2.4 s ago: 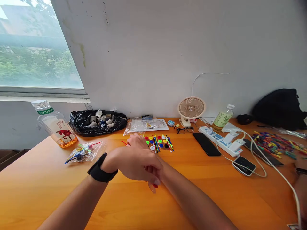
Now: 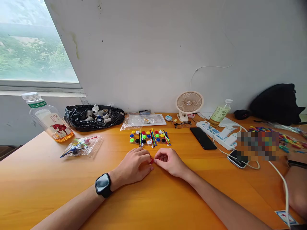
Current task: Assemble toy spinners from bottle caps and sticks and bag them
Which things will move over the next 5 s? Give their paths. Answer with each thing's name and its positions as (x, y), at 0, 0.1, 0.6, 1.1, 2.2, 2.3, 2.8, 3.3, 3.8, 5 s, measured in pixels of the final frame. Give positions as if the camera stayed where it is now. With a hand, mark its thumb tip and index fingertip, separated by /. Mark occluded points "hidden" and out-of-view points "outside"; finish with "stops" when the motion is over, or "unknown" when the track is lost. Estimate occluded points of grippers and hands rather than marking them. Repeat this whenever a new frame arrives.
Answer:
black plastic cap: (137, 141) (137, 141) (137, 141) (137, 141) (137, 141) (137, 141) (132, 148) (130, 151) stops
black arrow stick: (140, 139) (140, 139) (140, 139) (140, 139) (140, 139) (140, 139) (140, 139) (140, 139) (139, 142) (132, 164)
left hand: (153, 168)/(151, 166) (152, 170)/(152, 165) (139, 149)/(141, 143) (140, 149)/(143, 147) (134, 144)/(137, 137) (134, 145)/(139, 137) (136, 145)/(136, 146) (139, 149)/(139, 150) (137, 147)/(140, 146) (138, 150)/(131, 156)
right hand: (153, 161)/(154, 162) (154, 159)/(154, 159) (163, 146)/(165, 155) (159, 153)/(158, 161) (158, 151)/(161, 160) (158, 152)/(161, 160) (158, 153)/(162, 161) (157, 154)/(160, 162) (157, 154)/(160, 162) (157, 159)/(154, 160)

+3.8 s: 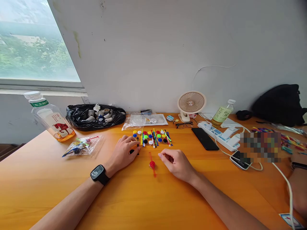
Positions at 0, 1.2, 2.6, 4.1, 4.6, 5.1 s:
red plastic cap: (152, 164) (152, 164) (152, 164) (183, 153) stops
red arrow stick: (152, 164) (152, 164) (151, 161) (183, 149) stops
black plastic cap: (132, 151) (131, 153) (132, 153) (151, 164) (154, 160) (154, 157)
black arrow stick: (141, 142) (134, 164) (135, 164) (150, 150) (149, 148) (151, 155)
left hand: (139, 147)/(142, 146) (140, 150)/(132, 156) (141, 150)/(133, 156) (145, 151)/(146, 154) (145, 150)/(147, 151) (150, 156)/(152, 157)
right hand: (159, 155)/(162, 163) (159, 159)/(156, 160) (157, 168)/(151, 168) (156, 173)/(151, 166) (156, 168)/(151, 161) (158, 152)/(158, 155)

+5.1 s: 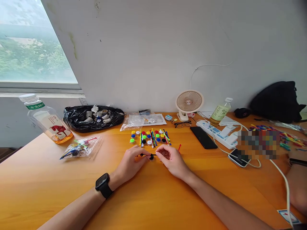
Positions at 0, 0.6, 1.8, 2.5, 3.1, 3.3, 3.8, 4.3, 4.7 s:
black plastic cap: (151, 157) (152, 158) (151, 157) (159, 164) stops
black arrow stick: (150, 155) (153, 156) (151, 157) (155, 160) (159, 164) stops
blue plastic cap: (133, 136) (133, 136) (133, 136) (133, 136) (133, 136) (133, 136) (130, 139) (128, 142) (130, 146)
left hand: (148, 157)/(151, 157) (149, 159)/(154, 159) (151, 163)/(154, 159) (150, 159)/(152, 149) (144, 150)/(146, 148) (142, 148)/(143, 145) (133, 144)/(138, 136) (133, 143)/(133, 142) (136, 147)/(137, 142)
right hand: (156, 152)/(156, 155) (156, 154)/(156, 156) (158, 154)/(156, 150) (157, 154)/(155, 153) (163, 147)/(164, 153) (163, 150)/(163, 154) (166, 146)/(166, 149) stops

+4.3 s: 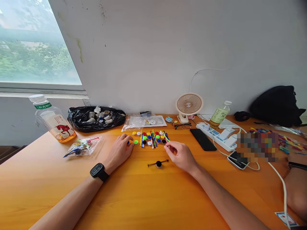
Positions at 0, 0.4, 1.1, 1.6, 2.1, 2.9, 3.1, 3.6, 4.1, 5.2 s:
black plastic cap: (159, 164) (159, 164) (159, 164) (159, 164) (159, 164) (159, 164) (158, 163) (176, 153) (180, 152) (180, 152)
black arrow stick: (159, 164) (159, 164) (159, 164) (159, 164) (159, 164) (159, 164) (155, 160) (168, 156) (182, 152) (182, 152)
blue plastic cap: (129, 142) (130, 146) (134, 153) (134, 152) (133, 152) (133, 154) (134, 156) (149, 163) (152, 160) (153, 158)
blue arrow stick: hidden hidden (141, 141) (138, 144) (136, 147) (136, 152) (137, 165) (154, 163) (156, 162) (153, 155)
left hand: (133, 143)/(134, 142) (136, 147)/(138, 142) (140, 151)/(144, 151) (140, 151)/(140, 153) (140, 150)/(140, 152) (140, 152)/(139, 155) (142, 153)/(137, 159) (146, 163)/(152, 164) (150, 162)/(157, 162) (148, 157)/(152, 157)
right hand: (166, 147)/(166, 150) (165, 148)/(165, 151) (165, 149)/(164, 152) (164, 149)/(164, 153) (164, 150)/(164, 154) (161, 155)/(162, 157) (157, 165)/(156, 163) (176, 154)/(176, 156) (160, 161)/(159, 160) (157, 157)/(154, 159)

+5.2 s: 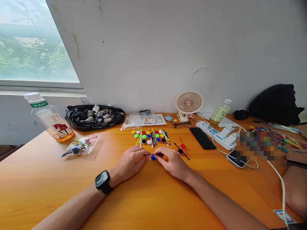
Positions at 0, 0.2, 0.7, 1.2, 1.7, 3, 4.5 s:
left hand: (148, 156)/(152, 156) (148, 156)/(152, 155) (147, 156)/(154, 156) (148, 159)/(152, 161) (147, 157)/(152, 150) (136, 146)/(138, 144) (129, 136)/(130, 134)
right hand: (156, 156)/(154, 158) (159, 157)/(156, 160) (160, 157)/(156, 160) (159, 155)/(156, 161) (161, 149)/(160, 144) (160, 149)/(162, 155) (156, 154)/(160, 162)

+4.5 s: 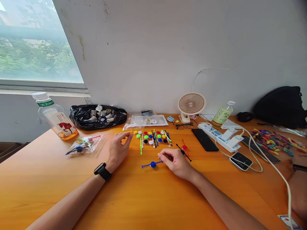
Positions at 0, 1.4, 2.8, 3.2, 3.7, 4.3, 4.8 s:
blue plastic cap: (153, 165) (153, 165) hidden (177, 152) stops
blue arrow stick: (153, 164) (153, 164) hidden (175, 149) (178, 148) stops
yellow plastic cap: (136, 132) (136, 132) (132, 146) (137, 158) (154, 159) stops
yellow arrow stick: hidden (130, 136) (127, 147) (133, 153) (148, 154) (156, 156) (155, 156)
left hand: (131, 136)/(132, 134) (129, 137)/(131, 137) (121, 138)/(125, 142) (127, 144)/(130, 149) (139, 151)/(145, 155) (148, 158)/(154, 158) (148, 157)/(154, 158)
right hand: (158, 155)/(161, 163) (157, 156)/(161, 164) (172, 155)/(170, 158) (172, 147)/(169, 150) (155, 162)/(153, 158) (159, 155)/(159, 154) (158, 155)/(158, 156)

